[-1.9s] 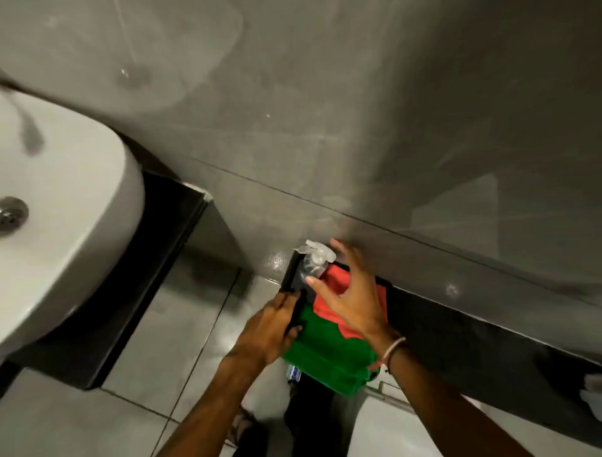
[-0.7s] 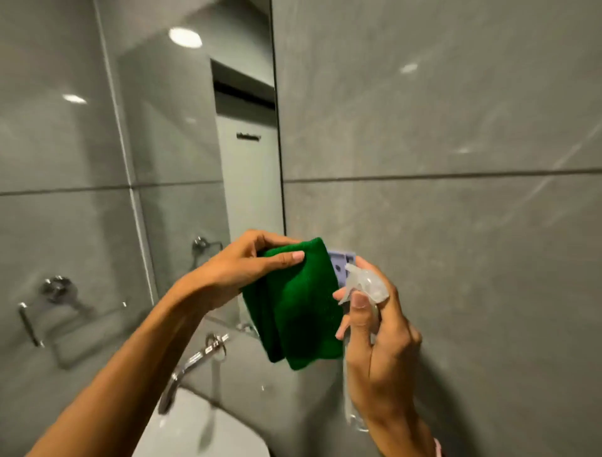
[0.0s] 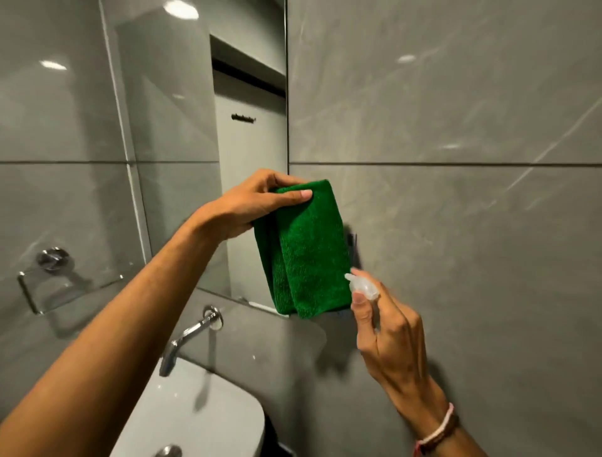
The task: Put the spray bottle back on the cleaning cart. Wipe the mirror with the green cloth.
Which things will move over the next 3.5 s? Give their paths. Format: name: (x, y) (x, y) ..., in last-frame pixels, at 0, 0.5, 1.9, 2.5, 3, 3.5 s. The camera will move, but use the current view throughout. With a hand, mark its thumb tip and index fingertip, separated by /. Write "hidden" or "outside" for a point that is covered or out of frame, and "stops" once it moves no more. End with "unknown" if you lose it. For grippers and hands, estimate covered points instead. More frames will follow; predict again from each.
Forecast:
green cloth: (305, 250) (342, 352) (317, 435) (233, 198) (261, 30) (150, 75)
clear spray bottle: (367, 306) outside outside hidden hidden hidden
left hand: (308, 197)/(319, 196) (344, 308)/(354, 304) (323, 392)/(335, 384) unknown
right hand: (365, 288)/(354, 272) outside/(390, 452) outside (254, 156)/(254, 189) (310, 88)/(316, 41) (296, 86)/(293, 32)

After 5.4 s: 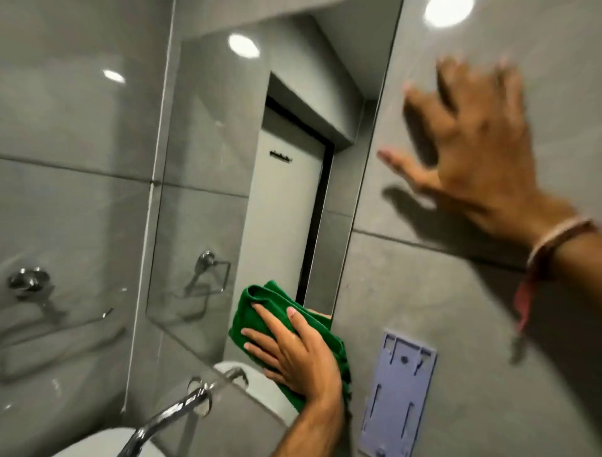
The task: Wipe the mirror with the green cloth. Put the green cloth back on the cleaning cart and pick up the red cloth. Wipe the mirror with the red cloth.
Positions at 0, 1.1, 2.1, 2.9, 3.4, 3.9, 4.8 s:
green cloth: (287, 339) outside outside outside outside hidden hidden
red cloth: outside outside outside outside outside (251, 190) (215, 86)
left hand: (287, 315)/(252, 309) outside/(538, 88) outside outside outside (191, 135)/(234, 110) (215, 82)/(207, 64)
right hand: (381, 144)/(413, 81) outside outside outside outside (386, 193)/(424, 100) (391, 151)/(419, 72)

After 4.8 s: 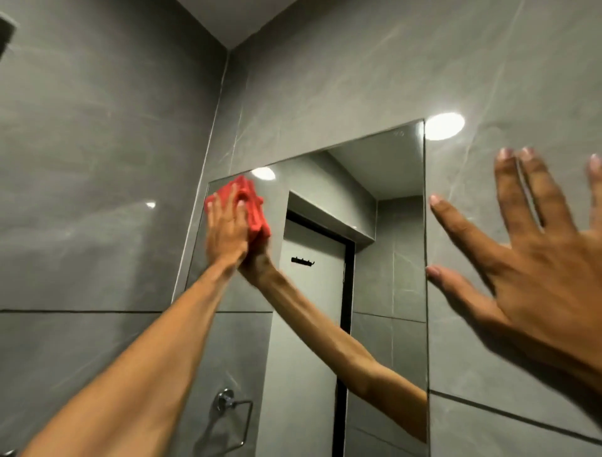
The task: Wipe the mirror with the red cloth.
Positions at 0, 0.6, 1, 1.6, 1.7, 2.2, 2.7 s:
red cloth: (239, 209) (331, 233) (308, 235) outside outside (388, 187) outside
left hand: (239, 205)/(232, 190) (366, 224)/(340, 185) (329, 245)/(326, 209) outside outside (416, 180)/(377, 141) outside
right hand: (454, 267)/(468, 180) (438, 261)/(453, 186) (440, 294)/(452, 213) outside unknown

